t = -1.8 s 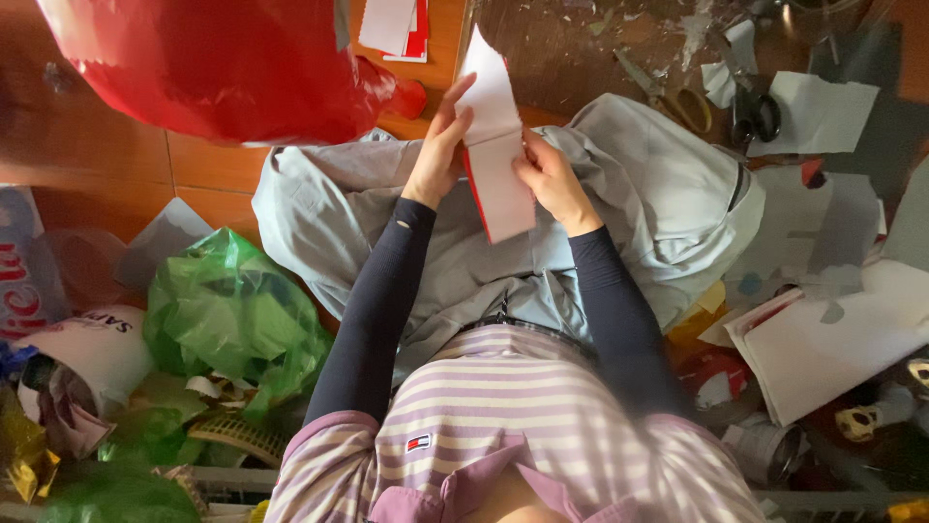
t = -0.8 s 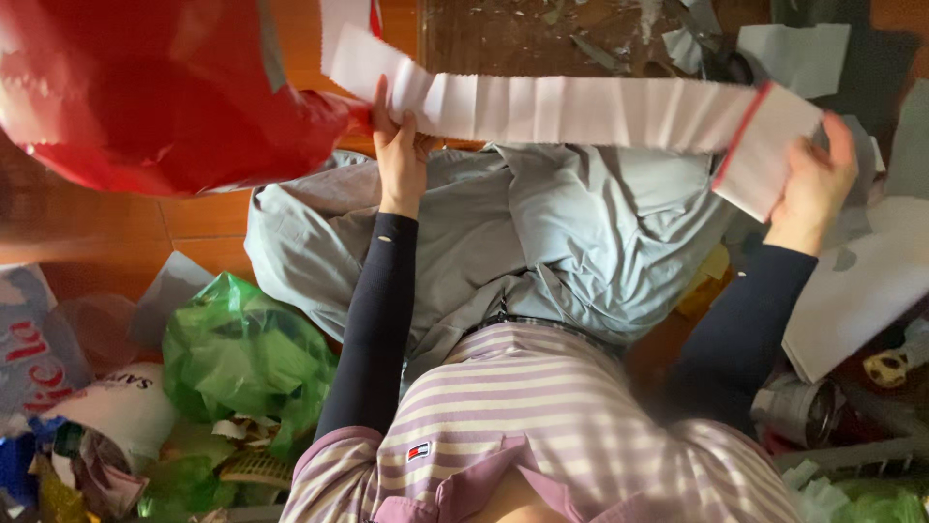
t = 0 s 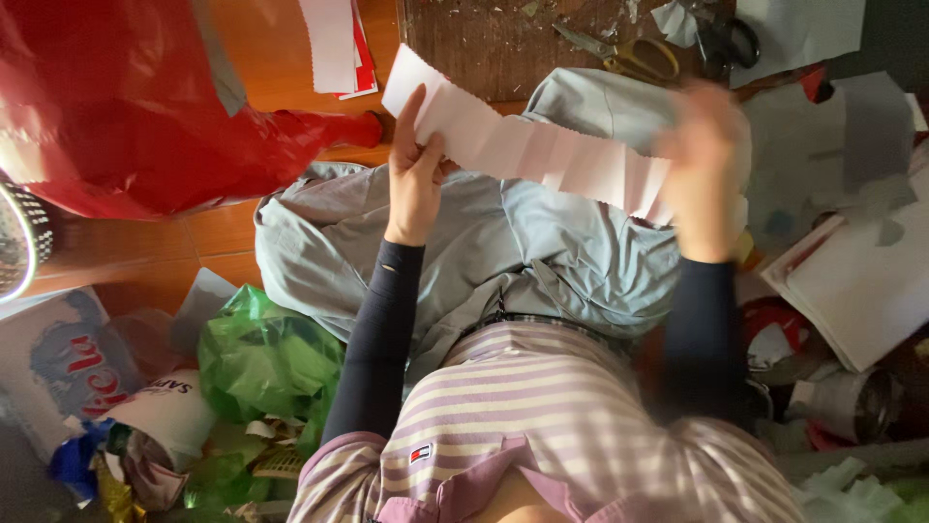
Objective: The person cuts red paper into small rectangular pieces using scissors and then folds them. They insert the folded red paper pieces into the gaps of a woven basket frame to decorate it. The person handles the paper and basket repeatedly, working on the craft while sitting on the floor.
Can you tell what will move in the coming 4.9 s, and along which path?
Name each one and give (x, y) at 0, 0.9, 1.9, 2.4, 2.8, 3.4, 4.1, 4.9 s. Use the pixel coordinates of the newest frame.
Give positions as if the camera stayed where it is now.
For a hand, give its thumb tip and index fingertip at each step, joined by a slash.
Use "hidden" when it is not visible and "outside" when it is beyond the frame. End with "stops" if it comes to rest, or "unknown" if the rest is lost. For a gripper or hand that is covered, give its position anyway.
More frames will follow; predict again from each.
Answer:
long red and white paper strip: (540, 151) (524, 183) (471, 54) (459, 51) (451, 49) (474, 67) (462, 72) (471, 71)
yellow-handled scissors: (627, 55) (627, 55) (627, 55) (621, 28) (651, 3) (520, 162) (506, 165) (501, 167)
left hand: (440, 137)/(421, 88) (384, 113)/(354, 74) (431, 106)/(424, 119) (437, 92)/(439, 83) (430, 91)/(431, 84) (441, 108)/(439, 95) (445, 106)/(441, 110) (443, 112)/(446, 117)
right hand: (673, 144)/(678, 110) (554, 170)/(550, 169) unknown

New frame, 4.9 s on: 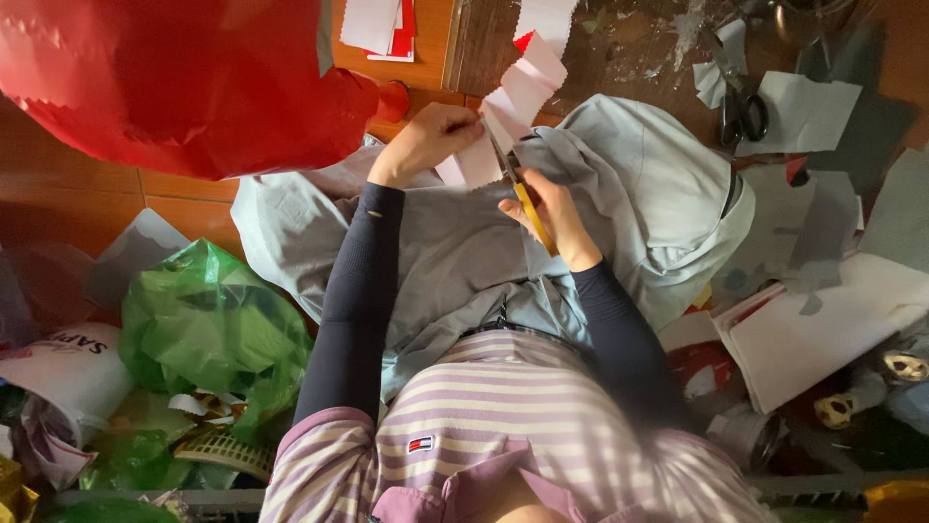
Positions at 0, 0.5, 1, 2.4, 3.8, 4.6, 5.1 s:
long red and white paper strip: (520, 94) (532, 61) (532, 61) (598, 119) (463, 144) (474, 156) (474, 154)
yellow-handled scissors: (524, 196) (558, 155) (602, 49) (639, 32) (629, 22) (544, 242) (535, 251)
left hand: (477, 125)/(475, 129) (448, 78)/(447, 70) (466, 89)/(470, 79) (518, 147)/(517, 130) (440, 106)/(457, 108) (445, 108)/(456, 124) (437, 107)/(454, 122)
right hand: (498, 208)/(509, 184) (535, 164)/(546, 144) (589, 55)/(615, 38) (726, 62)/(730, 73) (617, 54)/(651, 16) (563, 270)/(520, 229) (550, 274)/(515, 240)

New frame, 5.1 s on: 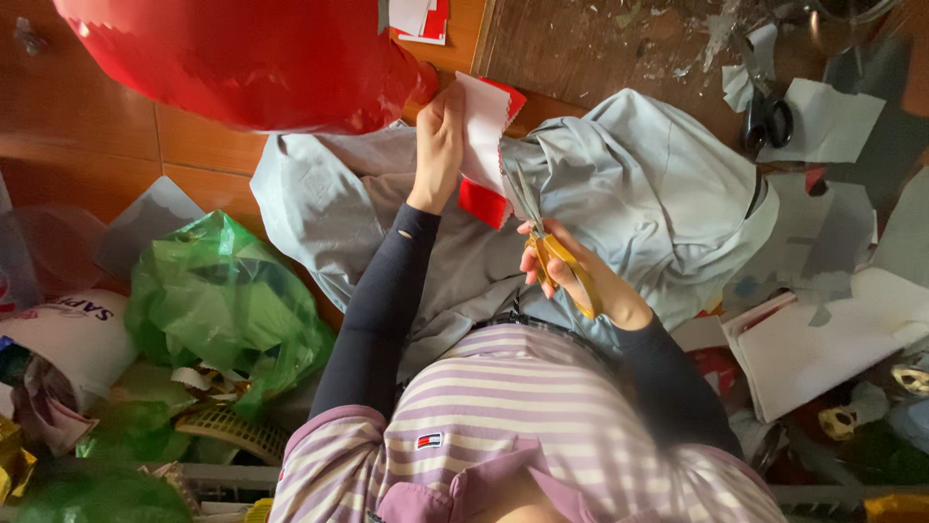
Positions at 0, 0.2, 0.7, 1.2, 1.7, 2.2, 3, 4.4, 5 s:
long red and white paper strip: (486, 142) (485, 142) (484, 146) (496, 146) (495, 158) (486, 140) (534, 160) (526, 163) (552, 169)
yellow-handled scissors: (544, 240) (542, 244) (541, 238) (541, 223) (560, 217) (574, 213) (581, 147) (557, 137) (640, 164)
left hand: (454, 91)/(468, 108) (455, 92)/(469, 113) (460, 96)/(473, 114) (477, 101)/(483, 119) (485, 106)/(483, 140) (465, 92)/(481, 114) (515, 132)/(513, 113) (522, 143)/(520, 110) (499, 166)/(507, 153)
right hand: (557, 264)/(522, 230) (551, 263)/(521, 232) (549, 259)/(519, 230) (569, 236)/(513, 219) (609, 208)/(527, 210) (588, 225)/(547, 203) (549, 154)/(581, 118) (543, 147)/(567, 119) (608, 188)/(612, 144)

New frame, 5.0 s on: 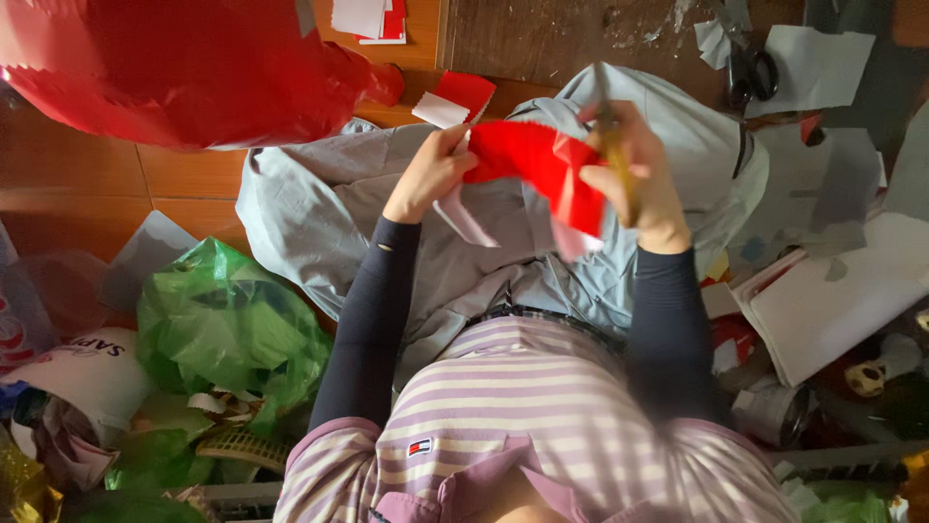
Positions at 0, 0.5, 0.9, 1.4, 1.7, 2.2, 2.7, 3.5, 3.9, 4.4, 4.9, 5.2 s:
long red and white paper strip: (530, 157) (564, 221) (572, 230) (577, 199) (588, 168) (497, 141) (501, 151) (502, 166) (476, 202) (444, 163) (444, 143) (449, 148)
yellow-handled scissors: (611, 142) (582, 168) (587, 185) (634, 155) (721, 122) (583, 239) (557, 223) (552, 230) (581, 243) (625, 165) (734, 97) (734, 97)
left hand: (478, 160)/(485, 145) (531, 215)/(548, 172) (542, 209)/(556, 170) (533, 199)/(536, 192) (507, 171)/(507, 168) (492, 135)/(494, 135) (501, 152)/(506, 137) (505, 177)/(504, 160) (486, 198)/(490, 184) (467, 164)/(467, 157) (457, 140)/(457, 138) (454, 148)/(455, 143)
right hand: (585, 170)/(583, 124) (566, 203)/(556, 172) (570, 209)/(556, 166) (625, 183)/(613, 131) (706, 131)/(696, 82) (573, 238)/(560, 227) (530, 240)/(539, 213) (519, 239)/(519, 215) (540, 251)/(513, 241) (574, 159)/(562, 153) (608, 113)/(615, 98) (489, 178)/(493, 157)

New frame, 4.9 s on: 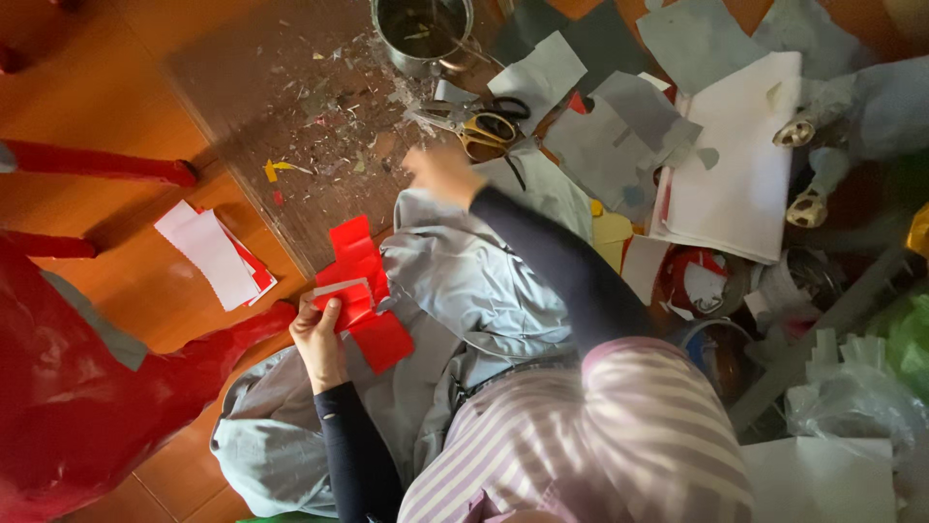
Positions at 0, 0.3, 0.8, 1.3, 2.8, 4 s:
long red and white paper strip: (345, 301) (344, 303) (347, 308) (396, 321) (323, 241) (294, 153)
worn wooden board: (327, 123) (327, 123) (327, 123) (327, 123) (327, 123) (333, 64)
left hand: (335, 301)/(332, 301) (337, 308)/(334, 305) (339, 310)/(336, 302) (320, 310)/(324, 290) (359, 264)/(313, 237) (290, 216)/(264, 216)
right hand: (419, 187)/(416, 174) (374, 306)/(366, 290) (352, 276)/(347, 277) (362, 296)/(357, 300) (331, 214)/(331, 211) (524, 26)/(542, 3)

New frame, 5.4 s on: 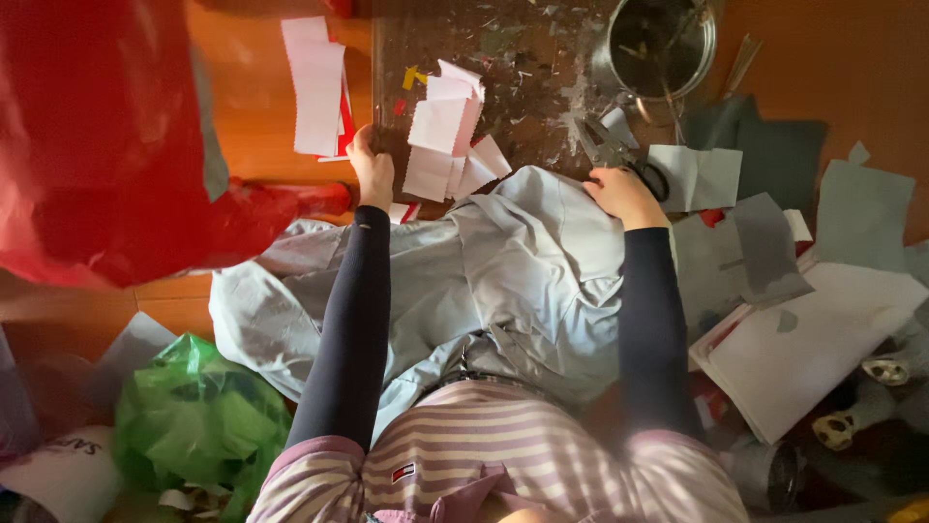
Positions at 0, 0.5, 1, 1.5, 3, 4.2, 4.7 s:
metal pot: (656, 49) (656, 49) (656, 49) (621, 86) hidden (579, 99) (579, 99)
left hand: (382, 157)/(371, 125) (412, 156)/(398, 140) (427, 174)/(410, 157) (519, 363)/(534, 332) (375, 433)/(375, 421) (443, 241)/(435, 239) (425, 205)/(425, 204)
right hand: (585, 177)/(590, 165) (674, 111)/(671, 111) (644, 103)/(631, 118) (645, 78)/(632, 75) (655, 351)/(670, 335) (441, 227)/(459, 227) (462, 184)/(469, 168)

